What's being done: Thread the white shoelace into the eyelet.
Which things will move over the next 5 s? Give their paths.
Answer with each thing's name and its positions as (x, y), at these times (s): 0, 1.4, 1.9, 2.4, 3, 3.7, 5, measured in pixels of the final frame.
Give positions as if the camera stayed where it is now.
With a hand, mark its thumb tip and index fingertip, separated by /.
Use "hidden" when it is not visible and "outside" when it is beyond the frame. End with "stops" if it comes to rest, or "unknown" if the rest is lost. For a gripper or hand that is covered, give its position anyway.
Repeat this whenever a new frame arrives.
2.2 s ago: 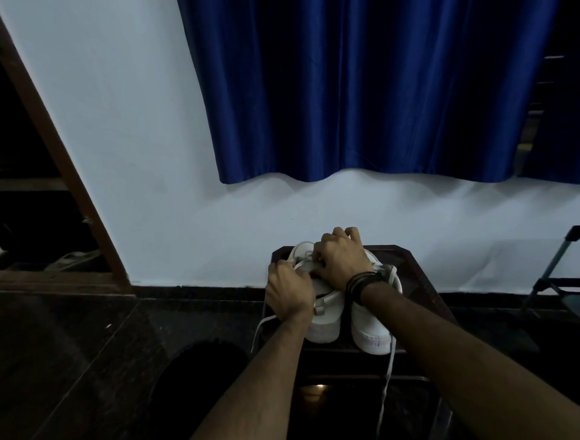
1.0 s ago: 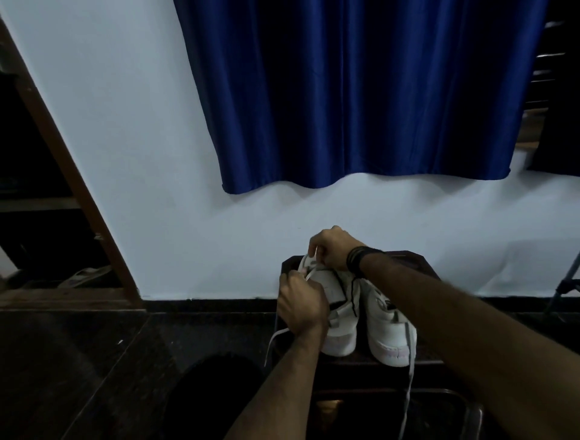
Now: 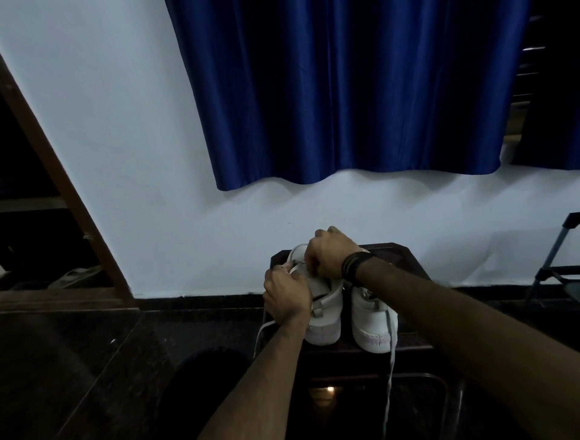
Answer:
white shoelace: (298, 266) (300, 268) (299, 267) (301, 257) (317, 239) (310, 227) (305, 255)
left hand: (291, 272)/(289, 269) (291, 273)/(290, 268) (291, 275)/(290, 269) (291, 270)/(290, 273) (310, 273)/(286, 248) (321, 161)/(310, 178) (279, 243)/(284, 242)
right hand: (315, 263)/(310, 268) (314, 269)/(304, 259) (313, 276)/(319, 276) (320, 289)/(310, 264) (301, 214)/(295, 195) (328, 210)/(320, 217) (325, 249)/(365, 258)

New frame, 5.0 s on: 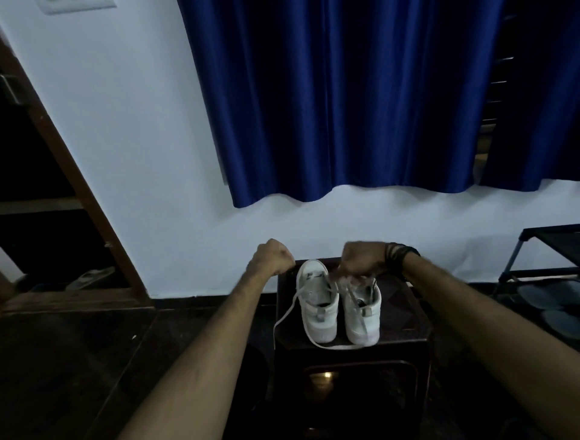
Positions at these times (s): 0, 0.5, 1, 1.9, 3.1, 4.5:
white sneaker: (317, 302) (319, 299) (317, 299) (313, 260) (316, 264) (324, 260)
white shoelace: (310, 278) (316, 273) (297, 268) (311, 248) (312, 256) (328, 257)
left hand: (290, 266)/(293, 265) (303, 274)/(303, 270) (263, 253)/(262, 268) (304, 263)/(299, 269) (307, 274)/(301, 270) (321, 262)/(318, 262)
right hand: (325, 276)/(353, 284) (333, 281)/(329, 277) (340, 292)/(338, 289) (331, 272)/(340, 273) (327, 261)/(336, 262) (338, 264)/(342, 269)

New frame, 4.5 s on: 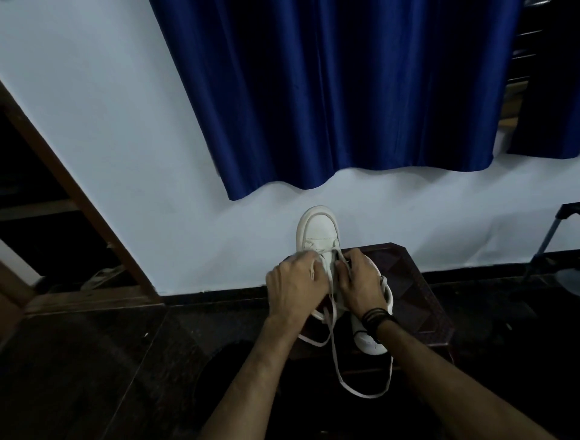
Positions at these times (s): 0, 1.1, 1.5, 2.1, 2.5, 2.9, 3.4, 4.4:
white sneaker: (323, 259) (322, 262) (324, 261) (323, 262) (323, 262) (324, 261) (323, 259) (326, 299)
white shoelace: (326, 257) (323, 252) (325, 249) (323, 248) (315, 234) (320, 250) (321, 247) (320, 272)
left hand: (318, 263)/(316, 262) (318, 254)/(312, 251) (316, 245)/(315, 244) (310, 241)/(311, 227) (315, 191)/(322, 200) (312, 241)/(301, 245) (313, 253)/(304, 251) (303, 274)/(310, 271)

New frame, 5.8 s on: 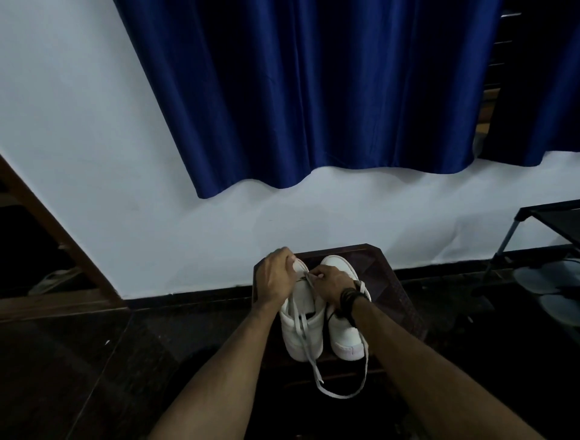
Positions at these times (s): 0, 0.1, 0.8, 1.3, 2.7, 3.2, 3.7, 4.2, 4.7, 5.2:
white shoelace: (302, 283) (301, 284) (303, 292) (289, 293) (292, 293) (284, 306) (286, 282) (297, 263) (302, 279) (283, 248)
left hand: (289, 257)/(290, 265) (286, 253)/(288, 261) (295, 296)/(282, 281) (287, 254)/(288, 264) (244, 247)/(243, 241) (301, 276)/(302, 273) (297, 254)/(293, 265) (287, 262)/(284, 257) (298, 281)/(293, 281) (269, 193)/(275, 196)
right hand: (308, 273)/(308, 277) (306, 275)/(307, 278) (318, 286)/(314, 283) (321, 287)/(315, 280) (314, 260)/(328, 262) (306, 277)/(321, 285) (311, 279)/(321, 284) (311, 278)/(323, 282) stops

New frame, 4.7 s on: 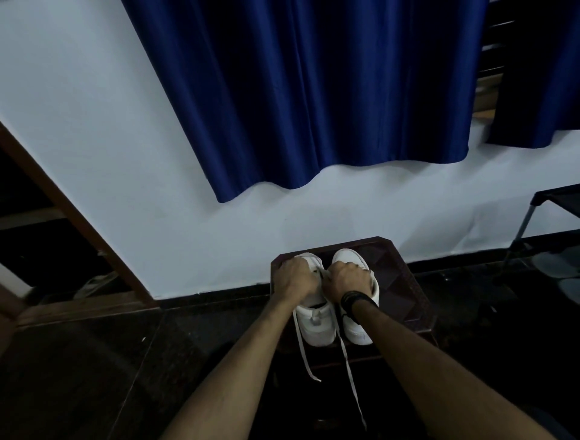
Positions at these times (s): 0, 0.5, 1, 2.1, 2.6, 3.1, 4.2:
white sneaker: (314, 300) (311, 299) (305, 307) outside outside outside (310, 302)
white shoelace: (314, 270) (290, 241) (278, 251) (259, 182) (258, 158) (224, 286) (302, 297)
left hand: (310, 273)/(306, 274) (277, 193)/(282, 196) (259, 198)/(269, 204) (213, 33)/(236, 54) outside (216, 165)/(200, 162) (311, 271)/(313, 268)
right hand: (324, 269)/(337, 272) (325, 271)/(336, 271) (315, 295)/(322, 278) (245, 3)/(244, 40) outside (277, 147)/(315, 153) (317, 271)/(326, 277)

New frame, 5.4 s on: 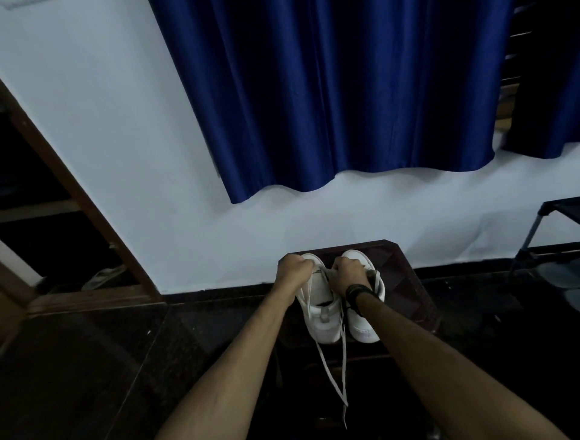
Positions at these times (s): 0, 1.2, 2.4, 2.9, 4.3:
white shoelace: (311, 281) (297, 234) (285, 152) (293, 129) (294, 126)
left hand: (310, 264)/(310, 271) (266, 162)/(276, 169) outside outside outside
right hand: (329, 272)/(334, 273) (311, 158)/(309, 175) outside outside outside

